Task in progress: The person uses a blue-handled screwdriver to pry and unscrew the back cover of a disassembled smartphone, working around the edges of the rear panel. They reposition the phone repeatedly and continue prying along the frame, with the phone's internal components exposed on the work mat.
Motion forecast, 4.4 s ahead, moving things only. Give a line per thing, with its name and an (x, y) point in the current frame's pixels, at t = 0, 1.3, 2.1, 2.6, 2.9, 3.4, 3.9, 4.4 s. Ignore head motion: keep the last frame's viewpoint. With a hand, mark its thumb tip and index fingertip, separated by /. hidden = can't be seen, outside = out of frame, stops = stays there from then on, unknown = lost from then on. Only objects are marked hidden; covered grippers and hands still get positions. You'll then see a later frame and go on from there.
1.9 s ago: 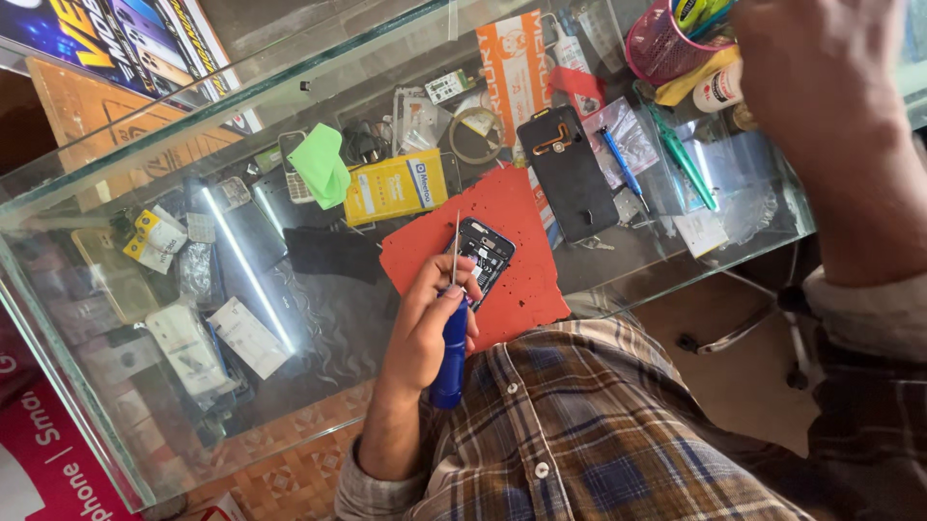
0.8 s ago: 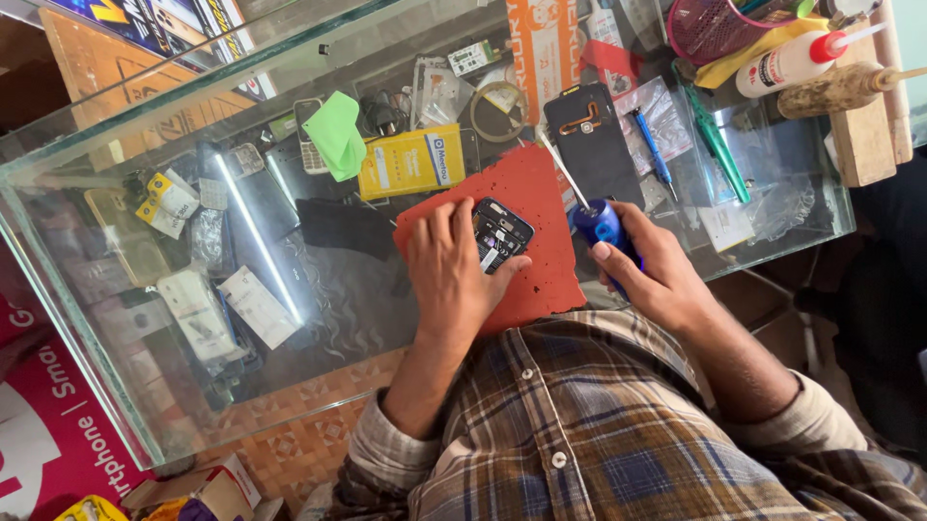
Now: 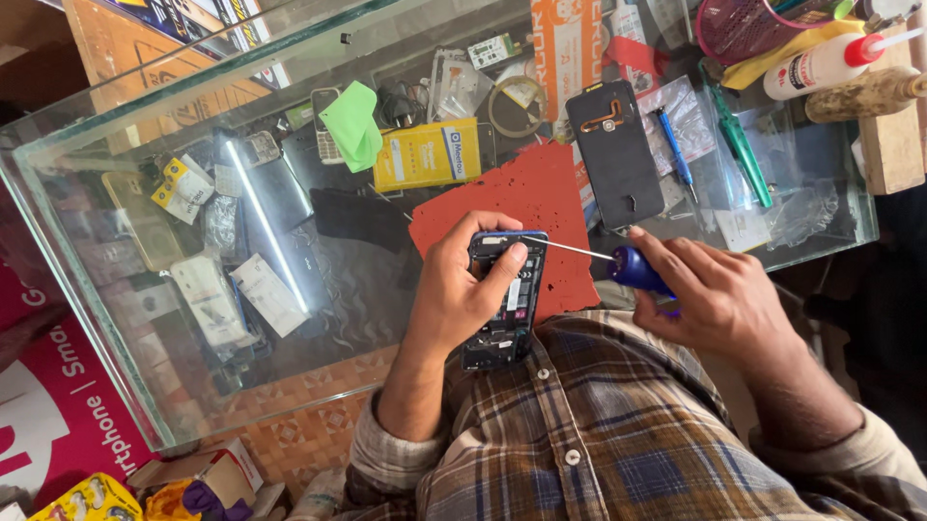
opened smartphone: (505, 300) (518, 318) (523, 313) stops
left hand: (521, 250)/(513, 235) (544, 262)/(535, 250) (548, 265)/(542, 249) (551, 259)/(544, 252) (552, 257)/(542, 251) (562, 262)/(547, 252) stops

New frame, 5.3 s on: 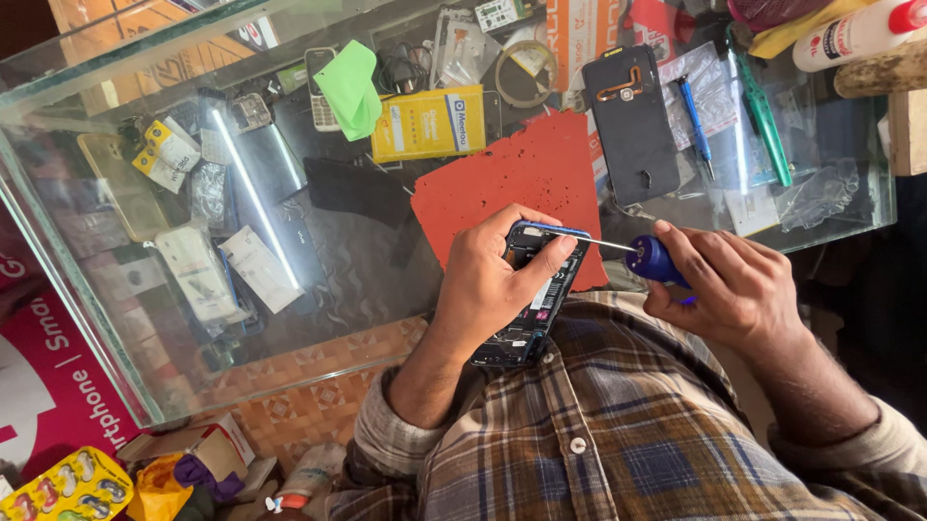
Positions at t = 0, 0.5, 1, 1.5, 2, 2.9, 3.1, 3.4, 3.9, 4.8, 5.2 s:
opened smartphone: (532, 295) (533, 296) (535, 291) (530, 289) (526, 289) (533, 290) (545, 292) (543, 278) (473, 194) (417, 218) (422, 222)
thick blue-handled screwdriver: (656, 260) (651, 259) (646, 252) (669, 250) (657, 253) (655, 243) (671, 223) (661, 217) (596, 225) (605, 275) (607, 277)
left hand: (572, 243)/(556, 231) (575, 243)/(556, 235) (563, 250)/(565, 235) (551, 264)/(553, 214) (550, 252)/(554, 218) (559, 264)/(560, 219) (567, 271)/(553, 212) (439, 202)/(538, 222) (522, 225)/(480, 146) (467, 213)/(437, 172) (475, 219)/(448, 178)
right hand: (658, 272)/(664, 219) (655, 271)/(658, 218) (648, 274)/(639, 208) (673, 270)/(671, 207) (661, 275)/(662, 209) (650, 263)/(654, 199) (640, 269)/(654, 207) (614, 257)/(626, 213) (540, 244)/(560, 224) (601, 296)/(602, 242) (602, 300)/(605, 242)

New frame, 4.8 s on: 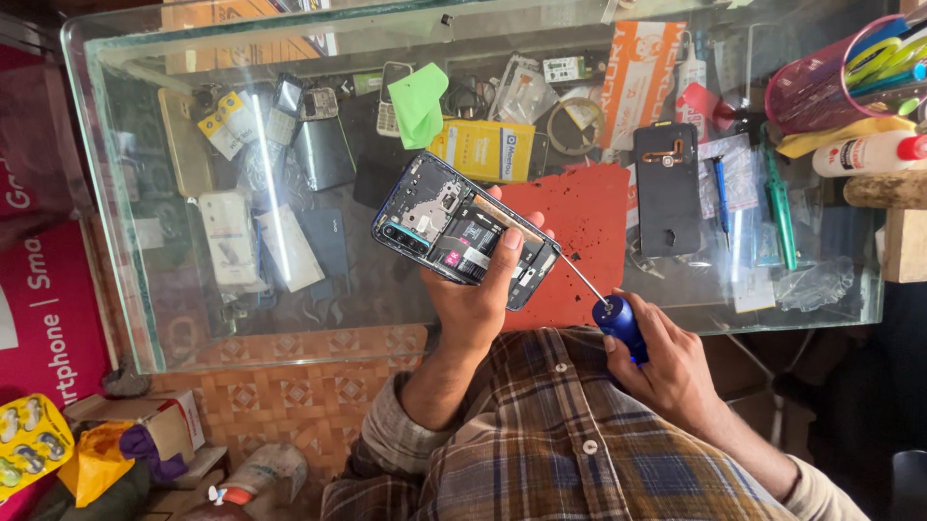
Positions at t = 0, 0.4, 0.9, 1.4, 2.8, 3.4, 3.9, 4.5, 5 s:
opened smartphone: (466, 230) (471, 235) (475, 249) (472, 240) (486, 243) (490, 256) (491, 255) (497, 230) (498, 231)
thick blue-handled screwdriver: (617, 320) (618, 322) (639, 309) (620, 328) (624, 335) (624, 337) (627, 333) stops
left hand: (513, 235)/(493, 195) (520, 242)/(502, 201) (523, 267)/(502, 221) (522, 253)/(507, 213) (541, 264)/(531, 221) (549, 273)/(533, 220) (547, 270)/(534, 220) (571, 289)/(536, 199) (573, 272)/(557, 227)
right hand: (610, 339)/(620, 290) (610, 343)/(623, 290) (624, 325)/(639, 279) (610, 348)/(625, 295) (615, 353)/(630, 298) (614, 355)/(631, 300) (618, 351)/(638, 295) stops

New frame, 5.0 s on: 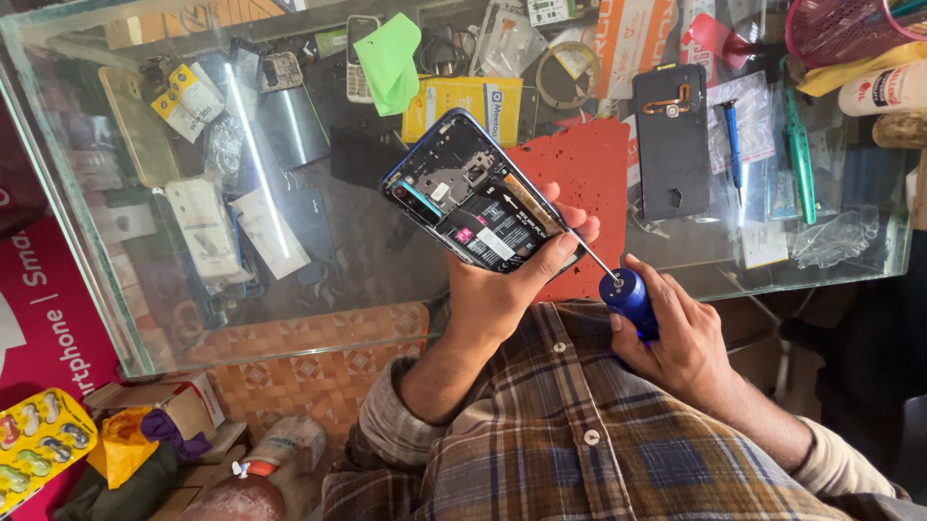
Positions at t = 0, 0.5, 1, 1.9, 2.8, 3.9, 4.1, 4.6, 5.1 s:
left hand: (565, 240)/(546, 191) (572, 239)/(554, 194) (573, 244)/(557, 202) (572, 238)/(560, 197) (573, 240)/(558, 200) (576, 239)/(559, 198) (579, 244)/(563, 199) (577, 249)/(560, 204) (510, 223)/(505, 176)

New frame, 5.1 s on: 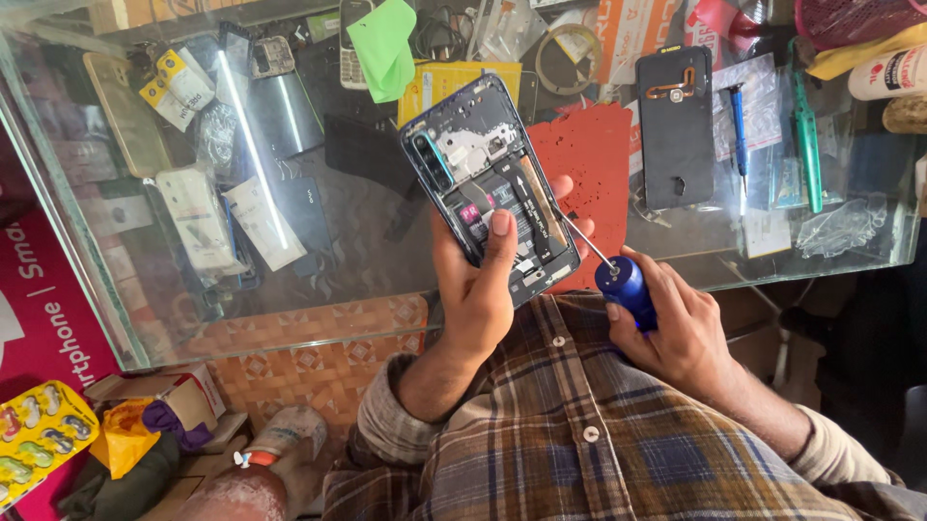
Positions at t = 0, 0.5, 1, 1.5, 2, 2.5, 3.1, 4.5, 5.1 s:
opened smartphone: (490, 192) (501, 193) (526, 207) (486, 199) (486, 204) (486, 209) (493, 209) (505, 227) (538, 238)
thick blue-handled screwdriver: (624, 285) (624, 283) (629, 276) (626, 287) (622, 289) (622, 291) (633, 287) (630, 281) (632, 260)
left hand: (505, 212)/(500, 164) (521, 216)/(504, 161) (544, 233)/(528, 175) (532, 220)/(504, 163) (535, 224)/(510, 171) (534, 229)/(508, 178) (539, 231)/(494, 168) (528, 209)/(523, 171) (545, 213)/(522, 146)
right hand: (613, 309)/(629, 251) (612, 304)/(630, 248) (619, 295)/(641, 246) (617, 308)/(633, 252) (610, 309)/(631, 256) (609, 310)/(631, 257) (616, 305)/(637, 254) (617, 299)/(640, 242) (619, 281)/(644, 217)

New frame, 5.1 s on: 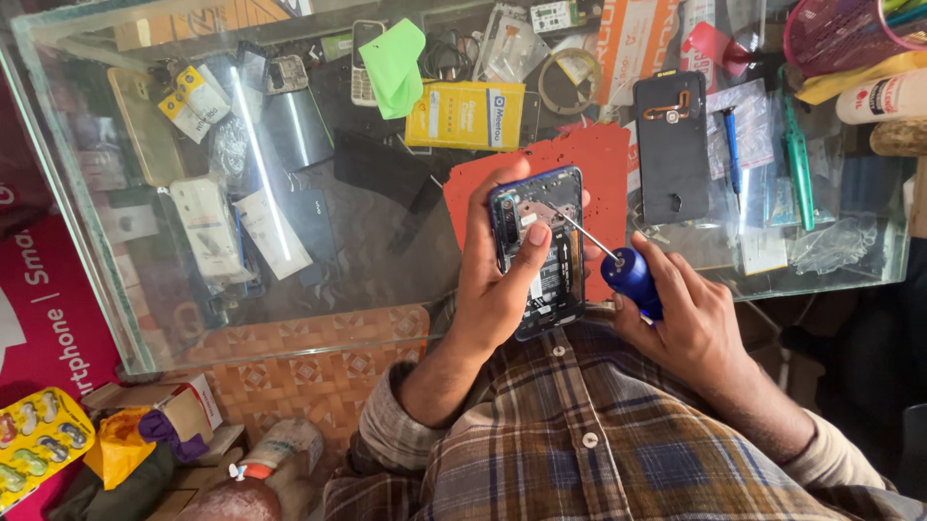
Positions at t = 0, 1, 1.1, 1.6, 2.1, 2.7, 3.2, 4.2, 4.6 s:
opened smartphone: (539, 252) (547, 275) (548, 275) (548, 274) (547, 273) (549, 267) (551, 264) (533, 272) (543, 280)
thick blue-handled screwdriver: (630, 275) (660, 245) (662, 243) (653, 250) (647, 254) (624, 264) (618, 265) (651, 250) (690, 213)
left hand: (547, 228)/(524, 164) (563, 223)/(557, 207) (565, 225)/(559, 206) (563, 219)/(555, 201) (563, 221)/(556, 203) (561, 217)/(549, 194) (557, 216)/(547, 191) (552, 222)/(534, 203) (570, 236)/(548, 216)
right hand: (618, 296)/(641, 234) (662, 257)/(671, 197) (664, 255)/(671, 194) (647, 266)/(662, 203) (645, 268)/(655, 206) (618, 276)/(636, 226) (611, 275)/(635, 228) (651, 265)/(663, 202) (680, 233)/(699, 169)

